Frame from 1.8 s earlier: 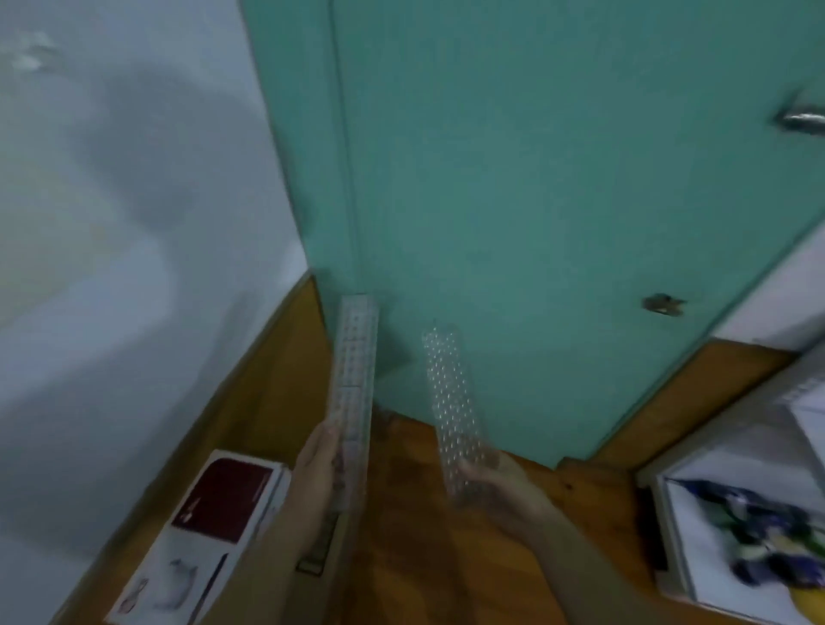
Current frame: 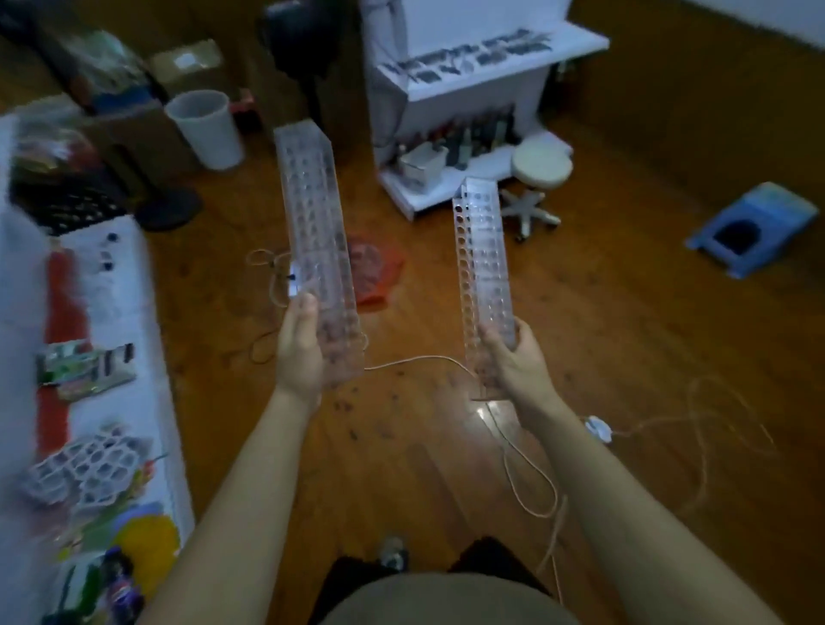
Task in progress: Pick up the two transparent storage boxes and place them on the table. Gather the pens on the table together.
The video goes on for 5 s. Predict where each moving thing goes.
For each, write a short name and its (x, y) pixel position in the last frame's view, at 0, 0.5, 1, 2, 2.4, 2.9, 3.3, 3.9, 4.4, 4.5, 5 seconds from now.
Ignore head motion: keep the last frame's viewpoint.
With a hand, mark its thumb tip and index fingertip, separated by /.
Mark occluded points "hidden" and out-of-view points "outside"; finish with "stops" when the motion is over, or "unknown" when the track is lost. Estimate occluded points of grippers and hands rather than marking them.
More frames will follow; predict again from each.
transparent storage box: hidden hidden (686, 141) (697, 31) (689, 5) outside outside outside (572, 25) (568, 32) (556, 38)
transparent storage box: (486, 286) (744, 235) (802, 175) (788, 51) (779, 12) outside outside outside (592, 11) (588, 17) (572, 28)
right hand: (476, 321)/(493, 318) (720, 264)/(715, 273) (789, 191)/(780, 202) (774, 62)/(772, 67) (771, 19)/(768, 27) outside outside outside (601, 5)/(598, 9) (596, 13)/(593, 15) (584, 27)/(578, 34)

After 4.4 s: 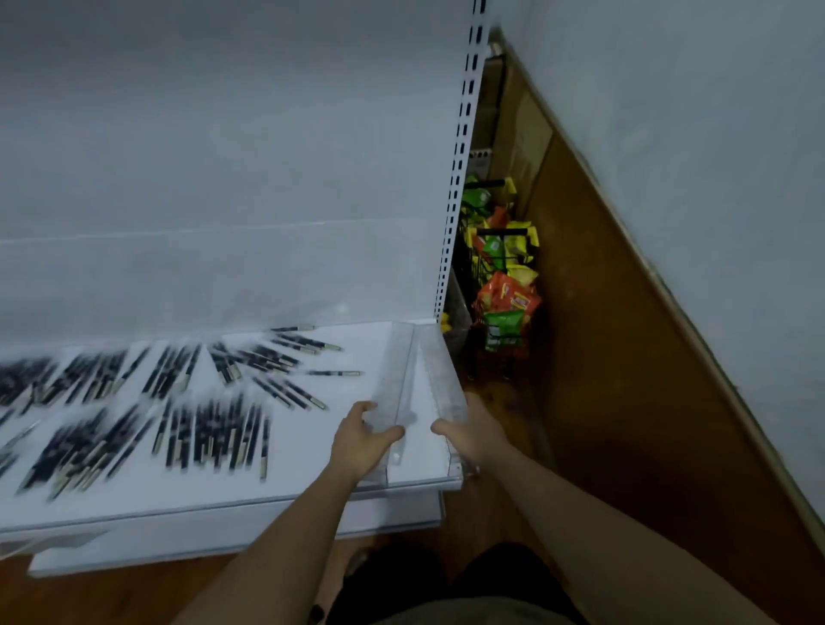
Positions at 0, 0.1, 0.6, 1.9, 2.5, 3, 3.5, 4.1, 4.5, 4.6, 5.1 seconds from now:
transparent storage box: (391, 397) (389, 399) (382, 378) (400, 377) (400, 377) (400, 377) hidden hidden hidden hidden hidden
transparent storage box: (443, 393) (440, 392) (424, 374) (417, 356) (417, 356) (417, 356) hidden hidden hidden hidden hidden
bunch of black pens: (161, 406) (161, 406) (161, 406) (161, 406) (157, 409) (142, 407) (99, 414) (103, 405) (139, 406) (140, 405) (112, 411)
left hand: (404, 428)/(378, 406) (399, 428)/(375, 408) (393, 419)/(359, 396) (26, 503)/outside (138, 420)/(137, 400) (135, 420)/(134, 398) outside outside outside outside outside
right hand: (433, 426)/(453, 401) (429, 425)/(451, 398) (406, 426)/(433, 394) (232, 418)/(239, 385) (239, 397)/(256, 375) (237, 401)/(246, 383) (64, 448)/(86, 423) (1, 479)/(22, 450) (29, 461)/(48, 438) (28, 462)/(45, 439) (17, 465)/(33, 442)

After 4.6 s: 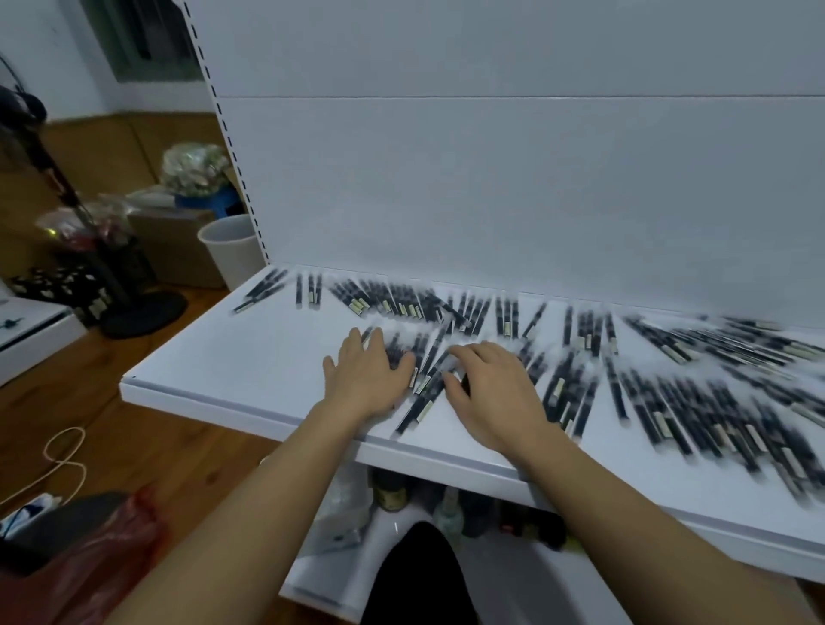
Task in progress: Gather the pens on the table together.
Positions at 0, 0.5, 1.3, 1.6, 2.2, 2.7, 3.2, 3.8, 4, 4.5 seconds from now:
bunch of black pens: (528, 361) (492, 355) (478, 360) (487, 360) (506, 360) (519, 360) (514, 354) (535, 363) (536, 360) (527, 366)
left hand: (411, 350)/(378, 326) (334, 359)/(319, 338) (339, 270)/(318, 279) (378, 292)/(343, 284) (419, 383)/(361, 336) (412, 368)/(403, 360) (398, 341)/(389, 342) (434, 293)/(419, 290) (439, 292)/(424, 289) (401, 268)/(361, 268)
right hand: (449, 370)/(453, 354) (442, 368)/(443, 353) (418, 348)/(422, 331) (418, 346)/(422, 331) (439, 350)/(436, 337) (479, 327)/(465, 322) (479, 322)/(466, 323) (474, 320)/(464, 321) (443, 337)/(439, 331) (440, 342)/(434, 336)

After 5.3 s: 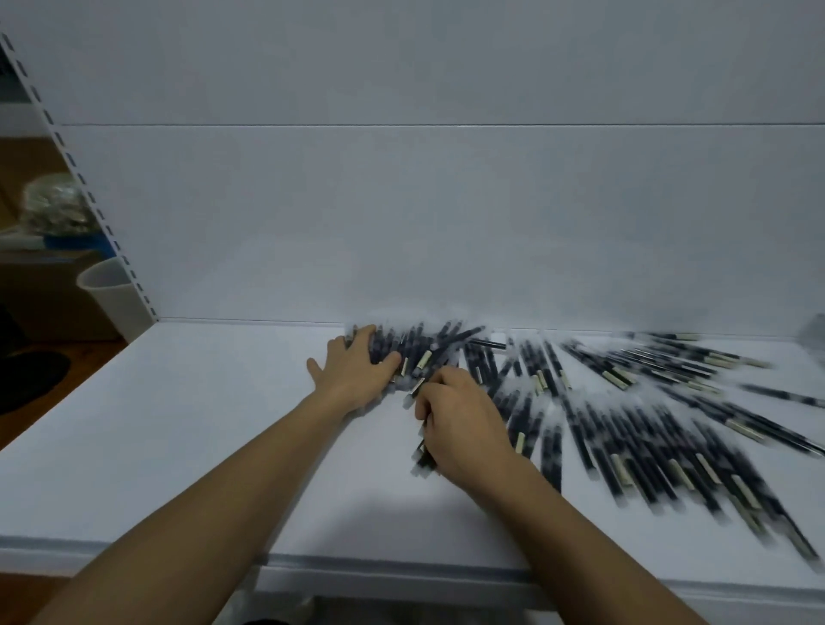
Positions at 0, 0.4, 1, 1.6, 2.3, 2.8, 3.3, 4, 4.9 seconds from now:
bunch of black pens: (528, 399) (545, 409) (527, 405) (515, 402) (508, 399) (476, 387) (458, 388) (477, 385) (458, 367)
left hand: (395, 351)/(372, 326) (419, 350)/(391, 328) (473, 423)/(469, 398) (474, 426)/(473, 392) (472, 425)/(469, 390) (350, 352)/(337, 331) (385, 338)/(367, 317) (401, 353)/(387, 327) (404, 362)/(396, 335)
right hand: (439, 412)/(423, 416) (477, 405)/(450, 403) (650, 440)/(693, 424) (572, 442)/(612, 394) (644, 426)/(653, 408) (450, 355)/(460, 341) (412, 340)/(459, 298) (488, 414)/(521, 363) (413, 415)/(481, 351)

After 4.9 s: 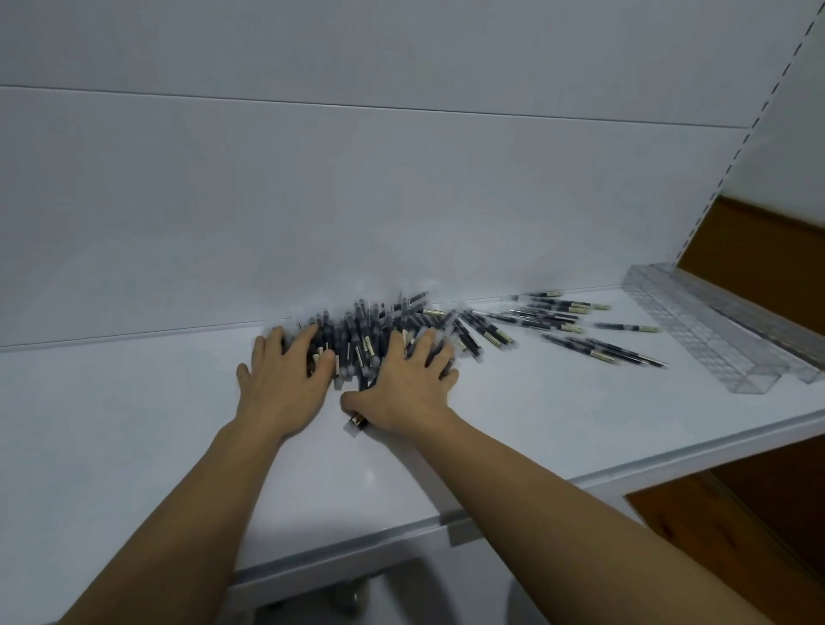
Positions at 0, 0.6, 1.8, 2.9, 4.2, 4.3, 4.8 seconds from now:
bunch of black pens: (380, 345) (395, 350) (447, 350) (449, 354) (431, 348) (424, 353) (431, 359)
left hand: (326, 349)/(312, 325) (332, 349)/(314, 319) (397, 337)/(380, 326) (399, 348)/(382, 325) (357, 309)/(344, 285) (352, 307)/(347, 281) (370, 317)/(370, 305)
right hand: (345, 399)/(400, 328) (447, 400)/(467, 327) (535, 331)/(543, 287) (559, 338)/(547, 316) (388, 312)/(397, 304) (382, 324)/(392, 298) (387, 309)/(402, 274)

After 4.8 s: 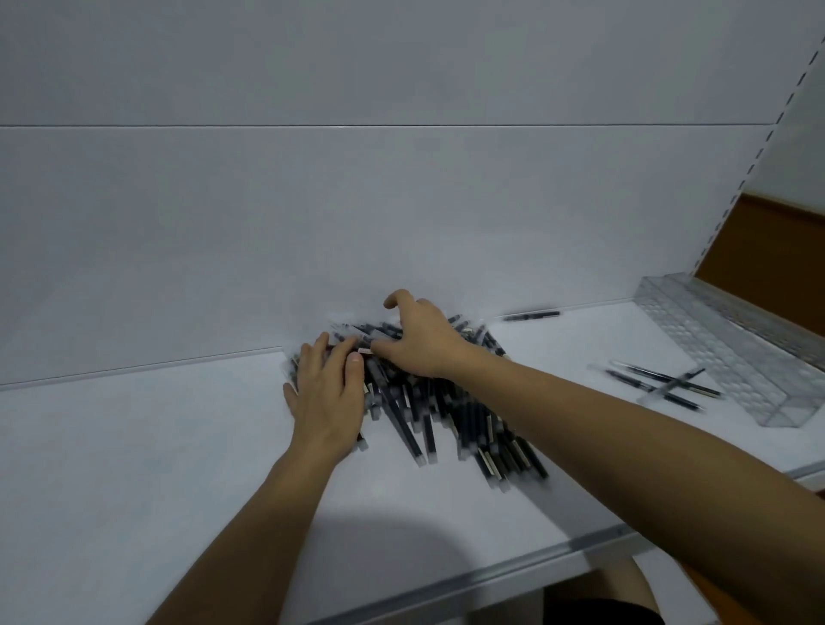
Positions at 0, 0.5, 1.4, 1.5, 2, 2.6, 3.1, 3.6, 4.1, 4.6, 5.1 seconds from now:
bunch of black pens: (419, 393) (435, 384) (430, 381) (428, 380) (430, 382) (414, 390) (413, 381) (414, 378) (406, 378) (406, 370) (386, 365)
left hand: (351, 351)/(353, 335) (379, 371)/(367, 339) (380, 371)/(370, 339) (379, 371)/(369, 339) (374, 363)/(364, 333) (343, 358)/(332, 335) (355, 361)/(340, 334) (416, 391)/(419, 347) (405, 385)/(405, 343) (403, 382)/(400, 339) (385, 367)/(357, 342)
right hand: (370, 341)/(388, 300) (522, 350)/(500, 323) (556, 338)/(549, 326) (536, 331)/(523, 315) (508, 304)/(506, 297) (368, 325)/(363, 293) (433, 391)/(470, 338) (468, 431)/(490, 368) (517, 383)/(515, 373) (505, 349)/(498, 329) (395, 339)/(374, 290)

